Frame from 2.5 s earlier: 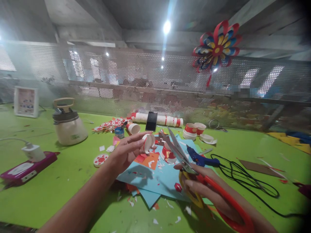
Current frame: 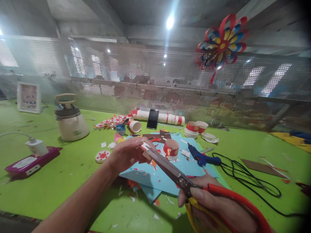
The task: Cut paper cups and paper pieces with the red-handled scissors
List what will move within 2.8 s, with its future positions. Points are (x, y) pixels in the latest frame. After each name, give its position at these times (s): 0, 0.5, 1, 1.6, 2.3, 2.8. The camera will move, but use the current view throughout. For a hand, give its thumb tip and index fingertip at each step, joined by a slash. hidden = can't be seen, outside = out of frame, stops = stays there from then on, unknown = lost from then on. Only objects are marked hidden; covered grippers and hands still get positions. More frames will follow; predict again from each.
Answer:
scissors with red and yellow handles: (187, 185) (186, 183) (183, 184) (187, 192) (192, 161) (196, 161)
white cut paper cup base: (146, 150) (146, 150) (146, 149) (145, 144) (170, 163) (168, 155)
left hand: (144, 141)/(154, 152) (144, 142)/(152, 151) (144, 142)/(153, 150) (144, 136)/(151, 144) (172, 171)/(186, 156) (167, 158)/(178, 149)
right hand: (191, 190)/(181, 208) (190, 193)/(182, 202) (192, 206)/(183, 201) (185, 208)/(180, 206) (182, 166)/(177, 155) (185, 164)/(183, 158)

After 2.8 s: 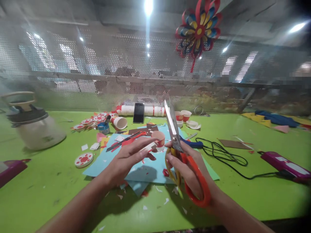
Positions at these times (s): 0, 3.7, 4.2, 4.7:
scissors with red and yellow handles: (178, 149) hidden (167, 174) (168, 173)
white cut paper cup base: (150, 148) (126, 142) (125, 143) (125, 144)
left hand: (149, 151)/(159, 140) (123, 136)/(128, 140) (123, 136)/(129, 144) (123, 136)/(130, 143)

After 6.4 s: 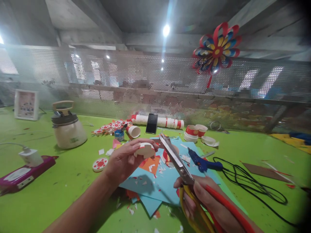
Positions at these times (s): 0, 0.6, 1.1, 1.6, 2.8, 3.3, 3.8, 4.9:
scissors with red and yellow handles: (187, 177) (184, 190) (186, 187) (188, 184) hidden hidden hidden (187, 192)
white cut paper cup base: (145, 150) (146, 149) (146, 149) (146, 144) (145, 154) (145, 155) stops
left hand: (140, 145)/(153, 143) (142, 149)/(152, 141) (142, 155)/(153, 141) (144, 154)/(148, 133) (139, 142)/(150, 150) (141, 143)/(152, 151) (142, 144)/(150, 154) (142, 145)/(150, 157)
right hand: (191, 183)/(177, 188) (194, 203)/(177, 199) unknown

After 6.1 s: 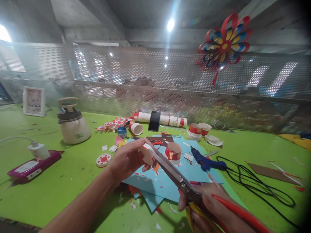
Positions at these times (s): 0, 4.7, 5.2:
scissors with red and yellow handles: hidden (188, 182) (185, 188)
white cut paper cup base: (147, 154) (152, 151) (149, 142)
left hand: (144, 140)/(151, 152) (160, 161)/(163, 140) (158, 150)/(153, 129)

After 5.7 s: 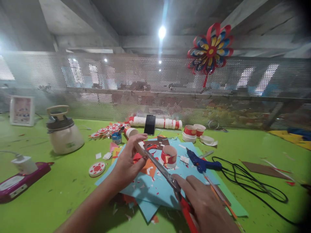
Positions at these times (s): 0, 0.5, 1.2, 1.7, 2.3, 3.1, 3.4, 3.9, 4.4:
left hand: (148, 156)/(148, 140) (147, 156)/(148, 134) (148, 155)/(145, 131) (150, 155)/(146, 132) (149, 155)/(146, 138) (149, 155)/(149, 138) (150, 156)/(149, 137) (150, 156)/(148, 135) (150, 156)/(147, 135)

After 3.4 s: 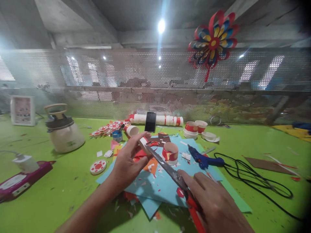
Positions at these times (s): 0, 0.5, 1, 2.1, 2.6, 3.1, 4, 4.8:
scissors with red and yellow handles: (181, 182) (180, 182) (181, 182) (187, 193) (187, 193) (187, 193) (187, 195) (185, 173)
white cut paper cup base: (143, 144) (144, 144) (144, 145) (141, 146) (142, 147) (142, 149) (140, 147) (135, 144)
left hand: (151, 153)/(149, 134) (151, 153)/(148, 132) (151, 153)/(147, 132) (136, 152)/(147, 138) (138, 155)/(148, 139) (137, 155)/(149, 141) (134, 150)/(145, 141) (130, 143)/(141, 134)
right hand: (191, 196)/(178, 174) (187, 194)/(177, 173) (188, 195)/(176, 177) (195, 214)/(183, 198) (193, 229)/(177, 210) (192, 222)/(178, 205) (191, 213)/(181, 209) (184, 182)/(178, 179)

